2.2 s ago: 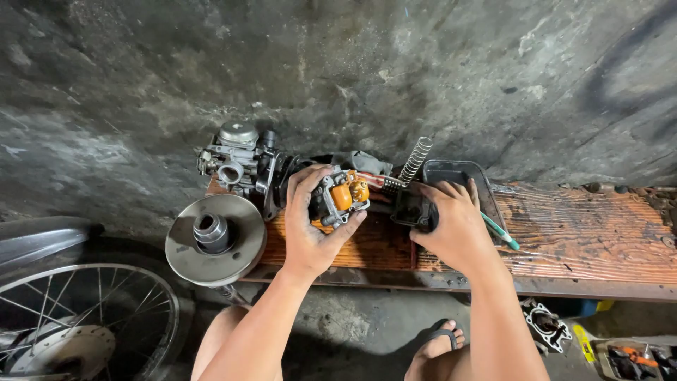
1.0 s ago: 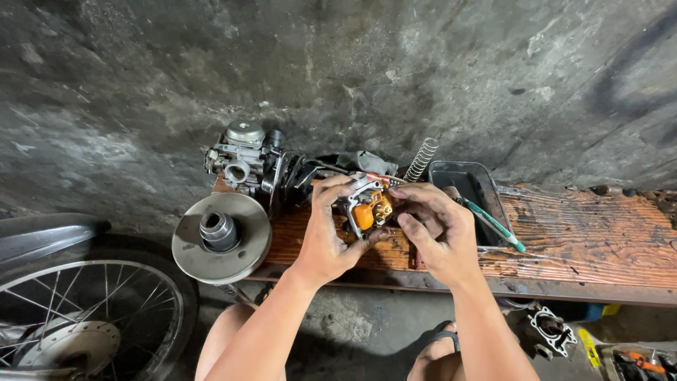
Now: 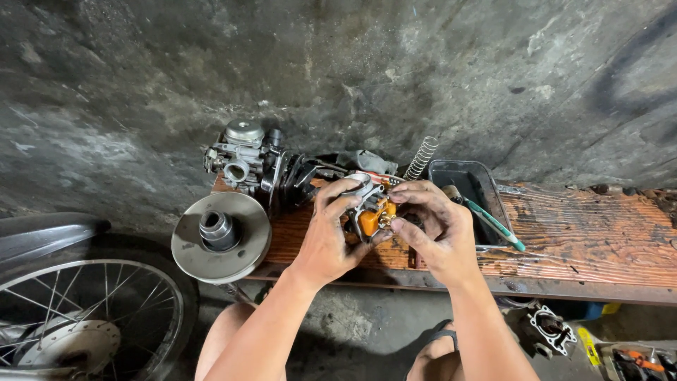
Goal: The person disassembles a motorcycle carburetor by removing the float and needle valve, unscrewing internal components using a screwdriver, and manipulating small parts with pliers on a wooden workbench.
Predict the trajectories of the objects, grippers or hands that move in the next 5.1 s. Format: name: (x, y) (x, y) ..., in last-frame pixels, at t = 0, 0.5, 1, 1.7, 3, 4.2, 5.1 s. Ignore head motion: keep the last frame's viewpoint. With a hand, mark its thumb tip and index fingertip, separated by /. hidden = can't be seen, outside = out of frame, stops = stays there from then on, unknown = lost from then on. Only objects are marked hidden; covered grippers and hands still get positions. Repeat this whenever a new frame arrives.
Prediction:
open metal carburetor body: (366, 211) (366, 212) (370, 212) (337, 192) (337, 192) (341, 194) (347, 196)
orange carburetor float: (377, 217) (375, 214) (377, 214) (338, 186) (338, 186) (343, 188) (350, 189)
left hand: (385, 235)/(360, 200) (389, 234)/(360, 191) (387, 235)/(364, 190) (351, 206)/(319, 171) (351, 207)/(317, 170) (355, 208)/(323, 171) (360, 209)/(330, 173)
right hand: (394, 220)/(396, 201) (391, 223)/(396, 199) (405, 211)/(397, 199) (414, 216)/(420, 188) (415, 215)/(420, 178) (413, 224)/(400, 216) (404, 218)/(394, 207)

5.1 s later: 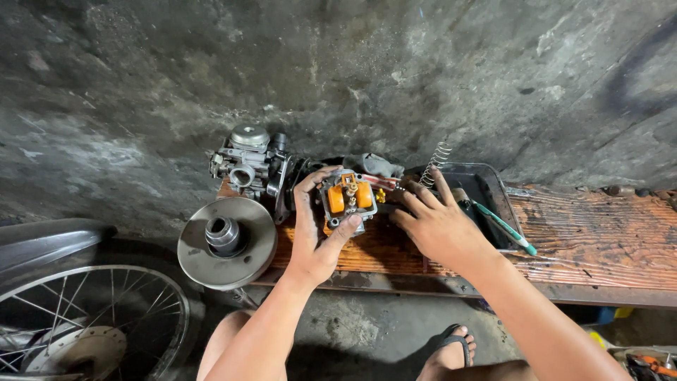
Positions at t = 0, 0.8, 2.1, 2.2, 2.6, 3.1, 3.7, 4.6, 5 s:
open metal carburetor body: (347, 202) (349, 203) (360, 206) (360, 205) (358, 204) stops
orange carburetor float: (350, 196) (351, 196) (360, 184) (360, 186) (358, 187) stops
long coil spring: (435, 164) (435, 164) (435, 164) (435, 164) (435, 164) (435, 164) (448, 153) (430, 164) (426, 169)
left hand: (360, 216)/(330, 179) (358, 214)/(329, 177) (368, 190)/(354, 177) (367, 193)/(352, 179) (367, 197)/(351, 182) (357, 200)/(343, 180) stops
right hand: (406, 223)/(396, 212) (388, 223)/(393, 207) (428, 189)/(421, 183) (432, 189)/(426, 182) (488, 162)/(476, 158) (451, 198)/(488, 190) (451, 151)/(464, 146) (437, 160)/(448, 139) (426, 201)/(433, 166)

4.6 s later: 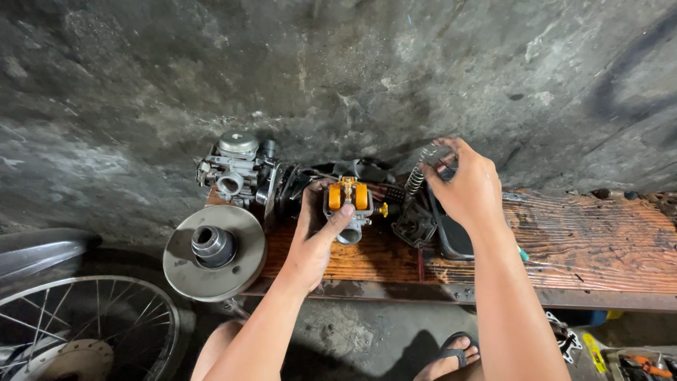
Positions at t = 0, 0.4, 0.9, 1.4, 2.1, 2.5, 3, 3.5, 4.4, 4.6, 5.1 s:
open metal carburetor body: (348, 213) (346, 212) (344, 214) (343, 213) (338, 213) (341, 214) (348, 216) (363, 228) stops
orange carburetor float: (348, 195) (345, 194) (343, 196) (342, 196) (338, 194) (341, 197) (347, 201) (365, 219) stops
metal float bowl: (415, 226) (415, 226) (415, 226) (412, 221) (421, 192) (423, 223) (417, 221) stops
left hand: (355, 207)/(340, 188) (352, 205)/(337, 186) (351, 207)/(338, 189) (349, 208)/(335, 187) (343, 208)/(330, 185) (342, 210)/(327, 180) (348, 219)/(334, 183) (367, 239)/(357, 198) (369, 239)/(361, 196) stops
right hand: (428, 165)/(439, 144) (418, 207)/(424, 171) (420, 194)/(422, 172) (398, 247)/(415, 199) (423, 207)/(435, 158) (411, 245)/(416, 197) (404, 244)/(411, 197) (410, 211)/(396, 194) (403, 210)/(392, 207) stops

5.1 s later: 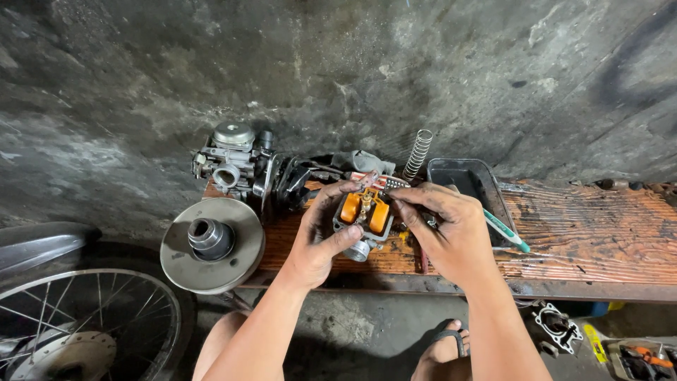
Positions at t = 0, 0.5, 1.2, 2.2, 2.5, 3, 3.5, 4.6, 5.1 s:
open metal carburetor body: (362, 221) (369, 224) (373, 222) (366, 235) (359, 213) (357, 206) (331, 206) (327, 212) (352, 209)
orange carburetor float: (364, 211) (373, 217) (378, 218) (382, 232) (369, 210) (360, 201) (335, 204) (335, 210) (364, 206)
left hand: (366, 229)/(360, 183) (377, 243)/(364, 189) (388, 244)/(366, 184) (394, 263)/(385, 206) (379, 239)/(357, 189) (369, 226)/(339, 183) (352, 229)/(312, 184) (354, 230)/(311, 192) (367, 224)/(343, 194)
right hand: (404, 201)/(391, 198) (409, 206)/(396, 204) (417, 202)/(404, 198) (373, 200)/(369, 196) (431, 197)/(428, 187) (429, 184)/(424, 174) (378, 181)/(370, 179) (384, 188)/(378, 173) (354, 224)/(376, 179)

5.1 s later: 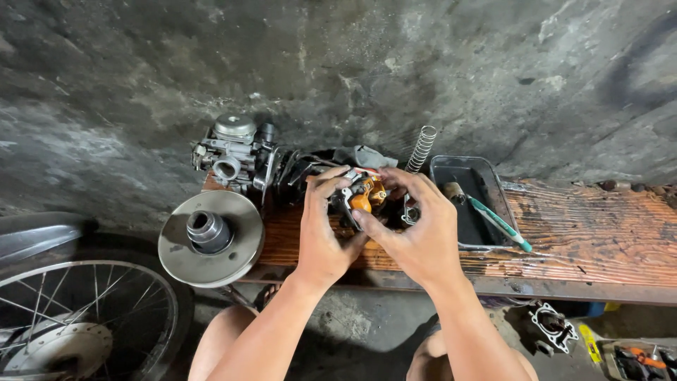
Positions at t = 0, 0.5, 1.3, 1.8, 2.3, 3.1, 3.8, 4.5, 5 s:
open metal carburetor body: (355, 199) (353, 199) (352, 199) (351, 197) (354, 197) (314, 190) (325, 194) (327, 194) (320, 196)
orange carburetor float: (367, 197) (370, 196) (402, 188) (426, 203) (422, 197) (424, 206) stops
left hand: (370, 215)/(347, 184) (371, 216)/(348, 183) (377, 213)/(343, 180) (377, 212)/(337, 180) (364, 209)/(332, 172) (309, 202)/(307, 154) (343, 219)/(313, 165) (342, 211)/(311, 164) (336, 216)/(304, 167)
right hand: (358, 214)/(380, 170) (362, 209)/(383, 175) (396, 197)/(415, 169) (426, 221)/(430, 185) (409, 206)/(412, 177) (438, 183)/(435, 166) (375, 208)/(377, 193) (363, 213)/(369, 196) (359, 224)/(366, 205)

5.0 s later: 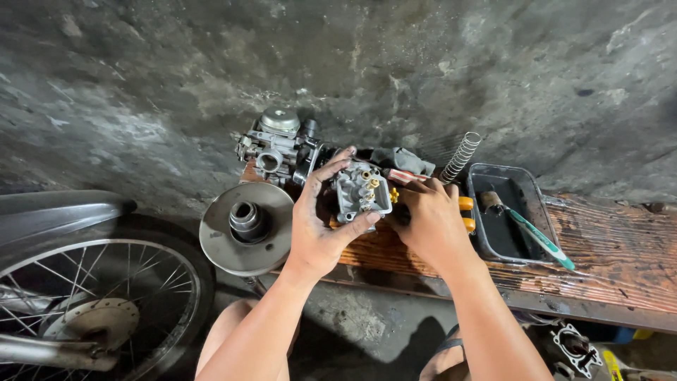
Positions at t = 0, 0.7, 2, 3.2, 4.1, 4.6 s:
open metal carburetor body: (362, 194) (345, 195) (391, 209) (420, 241) (420, 230) (407, 215)
flag-patterned screwdriver: (404, 178) (414, 183) (421, 166) (427, 164) (438, 201) (438, 201)
red-handled pliers: hidden hidden hidden (425, 174) (434, 118) (517, 157)
left hand: (376, 215)/(347, 164) (360, 216)/(333, 167) (407, 232)/(379, 181) (439, 258)/(421, 213) (443, 255)/(416, 202) (433, 237)/(395, 186)
right hand: (389, 225)/(398, 207) (414, 194)/(418, 183) (429, 172)/(433, 164) (456, 172)/(443, 152) (468, 125)/(466, 124) (565, 153)/(512, 159)

